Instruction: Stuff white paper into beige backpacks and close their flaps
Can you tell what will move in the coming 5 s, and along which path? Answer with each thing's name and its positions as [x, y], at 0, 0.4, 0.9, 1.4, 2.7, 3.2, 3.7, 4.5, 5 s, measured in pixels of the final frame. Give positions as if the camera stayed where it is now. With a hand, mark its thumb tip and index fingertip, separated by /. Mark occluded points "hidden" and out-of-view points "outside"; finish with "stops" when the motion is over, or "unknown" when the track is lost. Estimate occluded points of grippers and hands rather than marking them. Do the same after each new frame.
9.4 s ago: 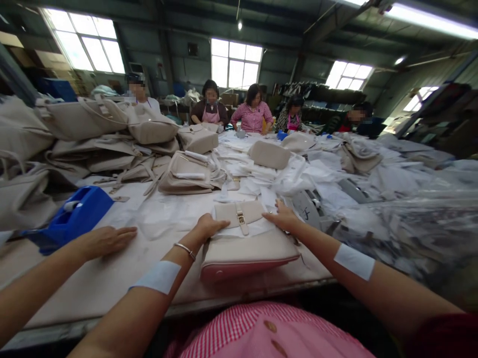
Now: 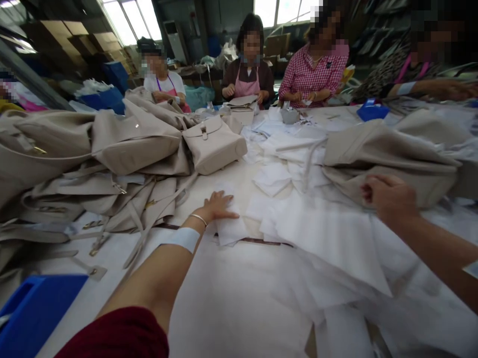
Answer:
beige backpack with gold buckle and zipper: [214, 144] [214, 144] [214, 144] [214, 144] hidden hidden [133, 191] outside outside
small white paper scrap: hidden hidden [225, 201] [240, 302] hidden hidden hidden hidden hidden
left hand: [236, 216]/[231, 194] [214, 236]/[217, 218] [222, 204]/[220, 203] [248, 317]/[250, 315] unknown
right hand: [370, 180]/[364, 178] [286, 196]/[283, 194] [252, 219]/[249, 221] [253, 321]/[243, 303] unknown

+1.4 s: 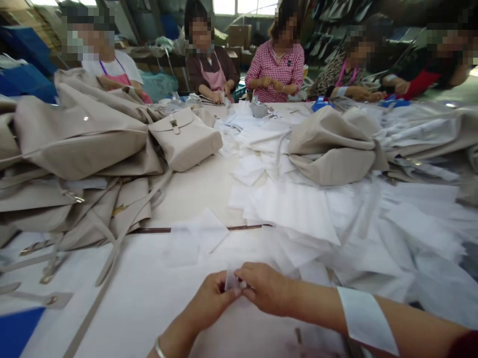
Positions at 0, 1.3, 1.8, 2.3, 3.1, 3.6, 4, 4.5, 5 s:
beige backpack with gold buckle and zipper: [185, 139] hidden hidden [102, 195] outside outside outside outside outside

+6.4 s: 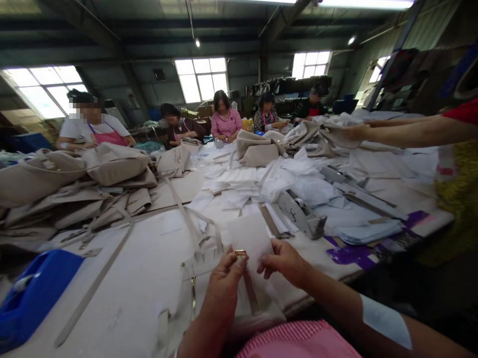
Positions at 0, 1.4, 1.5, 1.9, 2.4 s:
white wrapping paper sheet: [249, 239] [257, 255] [256, 258] [256, 261] [255, 265]
left hand: [245, 258]/[248, 258] [260, 258]/[268, 266] [260, 256]/[267, 271] [256, 256]/[260, 272] [255, 255]/[260, 271]
right hand: [260, 258]/[258, 254] [254, 250]/[260, 260] [256, 251]/[261, 262] [267, 264]/[260, 260] [264, 264]/[260, 264]

